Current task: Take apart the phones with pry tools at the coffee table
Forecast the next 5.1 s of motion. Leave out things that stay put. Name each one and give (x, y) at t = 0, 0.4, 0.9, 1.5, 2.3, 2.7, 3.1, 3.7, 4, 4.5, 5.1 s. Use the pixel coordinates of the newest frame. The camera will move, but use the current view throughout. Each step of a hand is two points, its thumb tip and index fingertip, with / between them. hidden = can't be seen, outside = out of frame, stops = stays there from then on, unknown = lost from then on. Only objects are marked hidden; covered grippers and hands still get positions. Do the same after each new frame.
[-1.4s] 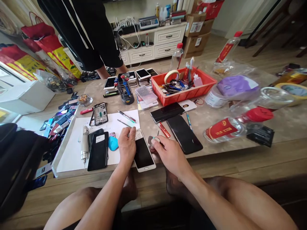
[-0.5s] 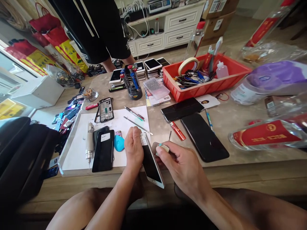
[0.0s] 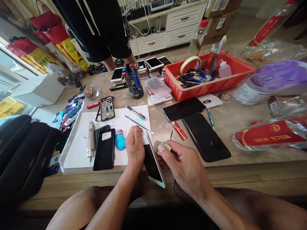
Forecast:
white smartphone: (153, 162) (156, 157) (158, 158) (157, 158) (156, 158) (156, 159) (157, 160) (156, 161) (155, 161) (155, 159) (150, 140)
small flat pry tool: (162, 146) (164, 142) (164, 136) (165, 137) (166, 138) (161, 138) (160, 140) hidden hidden hidden hidden
left hand: (137, 126)/(141, 137) (141, 126)/(142, 138) (149, 127)/(149, 138) (149, 125)/(149, 136) (144, 126)/(146, 138) (148, 126)/(148, 138) (150, 126)/(149, 138) (158, 130)/(152, 140) (156, 129)/(151, 141) (147, 127)/(140, 141) (159, 134)/(131, 119)
right hand: (159, 145)/(159, 157) (163, 142)/(166, 153) (162, 137)/(164, 142) (161, 144)/(164, 147) (162, 137)/(167, 148) (160, 139)/(162, 145) (161, 141)/(164, 145) (163, 146)/(166, 148) (167, 159)/(170, 165) (167, 161)/(172, 172) (164, 153)/(160, 147)

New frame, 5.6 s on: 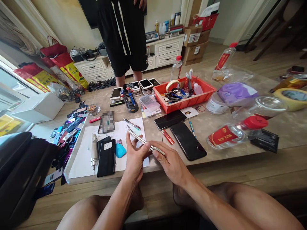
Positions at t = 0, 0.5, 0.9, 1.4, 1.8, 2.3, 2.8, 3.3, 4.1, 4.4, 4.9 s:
white smartphone: (144, 143) (144, 148) (141, 152) (129, 155) (102, 156) (108, 206) (116, 212) (127, 207) (130, 207) (132, 205) (134, 218)
silver phone back cover: hidden (151, 138) (162, 131) (155, 143) stops
black phone battery: hidden hidden (145, 156) (130, 158) (103, 160) (107, 217) (114, 225) (125, 216) (129, 216) (131, 213) (133, 227)
small flat pry tool: hidden (165, 142) (179, 131) (165, 142) stops
long metal spudger: (132, 133) (132, 133) (132, 133) (132, 133) (132, 133) (128, 134) (125, 182) (110, 206) (128, 210) (128, 226) (131, 187)
left hand: (149, 140)/(129, 130) (147, 146)/(134, 130) (141, 146)/(139, 135) (117, 138)/(138, 138) (86, 141)/(111, 138) (94, 172)/(128, 179) (103, 177)/(136, 195) (118, 170)/(147, 193) (121, 171)/(147, 194) (119, 173)/(140, 181) (126, 175)/(155, 202)
right hand: (153, 151)/(147, 143) (160, 141)/(157, 144) (170, 133)/(169, 141) (167, 143)/(167, 141) (160, 137)/(157, 136) (136, 139)/(135, 138) (138, 163)/(145, 152) (130, 187)/(131, 185) (142, 189)/(138, 191) (135, 200)/(132, 201) (134, 172)/(142, 171)

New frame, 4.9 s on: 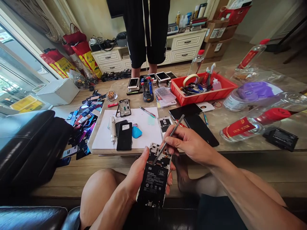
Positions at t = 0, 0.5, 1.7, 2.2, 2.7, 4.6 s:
white smartphone: (155, 176) (159, 176) outside outside outside hidden
long metal spudger: (168, 139) (167, 142) (170, 226) outside outside (146, 128)
left hand: (147, 146)/(173, 168) (150, 147)/(178, 170) (190, 217)/outside unknown
right hand: (163, 137)/(166, 141) (170, 125)/(170, 132) (171, 211)/outside outside/(222, 218) outside (149, 117)/(150, 119)

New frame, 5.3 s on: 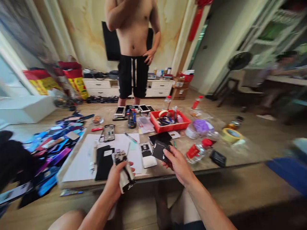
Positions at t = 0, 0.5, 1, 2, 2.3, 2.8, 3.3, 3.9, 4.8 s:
white smartphone: (123, 171) (135, 172) (131, 167) (136, 167) (135, 163) (132, 163) (135, 172) (141, 163) (111, 160)
silver phone back cover: (148, 155) (148, 155) (148, 155) (148, 152) (139, 162) hidden hidden hidden hidden
black phone battery: (162, 151) (232, 160) (222, 158) stops
black phone with white label: (105, 164) (105, 164) (105, 164) (105, 164) (105, 164) (105, 164) (105, 164) (105, 164) (101, 157)
left hand: (131, 162)/(133, 162) (137, 158)/(139, 160) (124, 152)/(138, 158) (134, 156)/(129, 146) (133, 153)/(125, 143) (129, 152)/(124, 146) (126, 150)/(123, 159) (142, 161)/(145, 170) (103, 170)/(103, 164)
right hand: (164, 150)/(164, 152) (234, 162)/(238, 165) unknown

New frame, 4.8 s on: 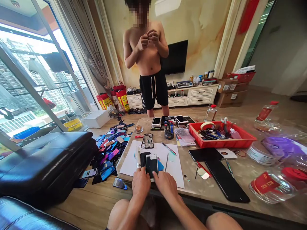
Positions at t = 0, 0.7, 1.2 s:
white smartphone: (152, 166) (148, 158) (169, 135)
left hand: (146, 174)/(145, 169) (145, 168)/(146, 163) (167, 123)/(169, 126)
right hand: (154, 171)/(156, 179) (151, 165)/(154, 166) (172, 136)/(171, 136)

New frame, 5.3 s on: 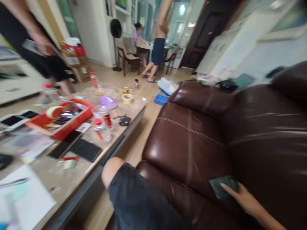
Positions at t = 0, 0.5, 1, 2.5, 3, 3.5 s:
gray-green iPhone: hidden hidden (74, 171) (33, 191) stops

